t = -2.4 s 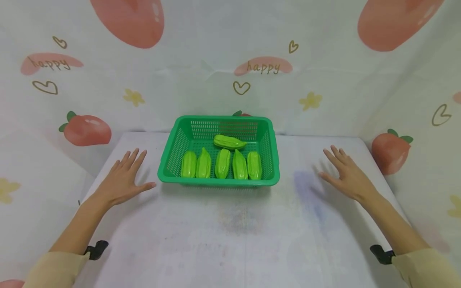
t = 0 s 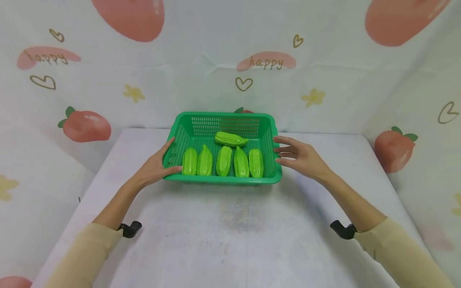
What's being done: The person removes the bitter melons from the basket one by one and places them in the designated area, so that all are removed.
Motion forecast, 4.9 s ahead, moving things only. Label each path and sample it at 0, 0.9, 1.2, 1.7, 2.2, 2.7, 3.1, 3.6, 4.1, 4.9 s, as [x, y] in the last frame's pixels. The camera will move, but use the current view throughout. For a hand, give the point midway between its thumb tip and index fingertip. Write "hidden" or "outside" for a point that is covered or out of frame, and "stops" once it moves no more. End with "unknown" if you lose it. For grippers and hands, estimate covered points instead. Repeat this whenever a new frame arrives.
green bitter melon: [256, 162] [256, 162] [256, 162] [256, 162] [250, 161] [247, 162] [246, 161] [246, 158] [249, 146] [270, 136]
right hand: [274, 151] [253, 151] [249, 152] [244, 152] [241, 155] [241, 156] [242, 155] [240, 150] [244, 140] [266, 129]

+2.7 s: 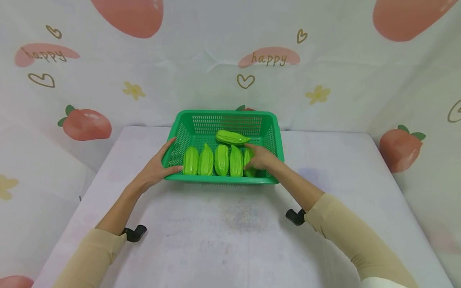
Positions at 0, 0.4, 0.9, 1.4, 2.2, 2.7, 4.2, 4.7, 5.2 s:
green bitter melon: [249, 161] [247, 160] [248, 157] [251, 145] [273, 135] [283, 130] [292, 138] stops
right hand: [243, 156] [243, 154] [241, 149] [246, 139] [269, 127] [281, 124] [293, 131] stops

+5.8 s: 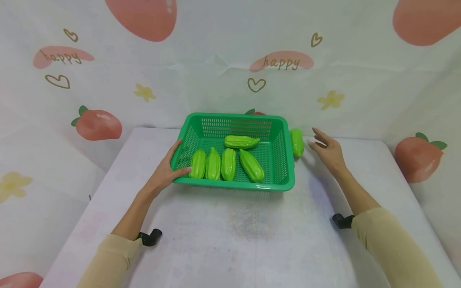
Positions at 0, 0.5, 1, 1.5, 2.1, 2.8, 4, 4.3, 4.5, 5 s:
right hand: [311, 135] [310, 134] [302, 138] [292, 143] [270, 149] [256, 154] [242, 163] stops

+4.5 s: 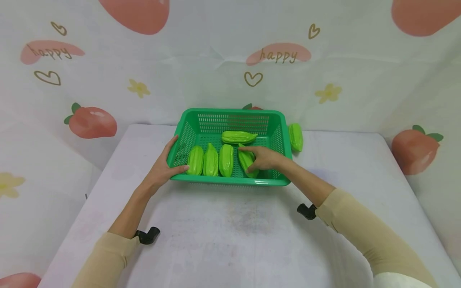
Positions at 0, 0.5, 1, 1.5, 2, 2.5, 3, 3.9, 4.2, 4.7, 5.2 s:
green bitter melon: [248, 162] [247, 161] [248, 152] [254, 144] [262, 138] [273, 131] [284, 128] [305, 124] [311, 123] [313, 126] [313, 133]
right hand: [240, 160] [240, 158] [242, 150] [248, 141] [256, 134] [267, 128] [279, 124] [304, 122] [310, 121] [312, 124] [312, 131]

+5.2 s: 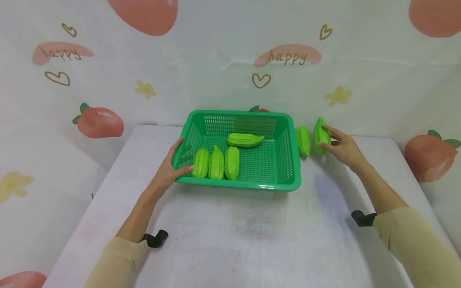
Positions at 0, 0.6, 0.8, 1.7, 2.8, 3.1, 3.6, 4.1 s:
right hand: [320, 134] [318, 138] [317, 137] [327, 133] [308, 131] [294, 135] [275, 141] [260, 147]

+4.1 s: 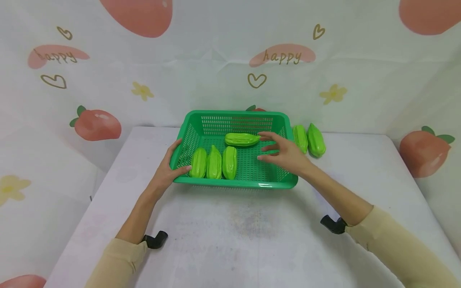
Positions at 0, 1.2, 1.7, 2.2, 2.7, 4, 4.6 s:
green bitter melon: [229, 162] [229, 162] [229, 163] [229, 163] [231, 163] [242, 151] [251, 147]
right hand: [257, 146] [230, 154] [225, 156] [223, 158] [224, 158] [235, 145] [243, 141]

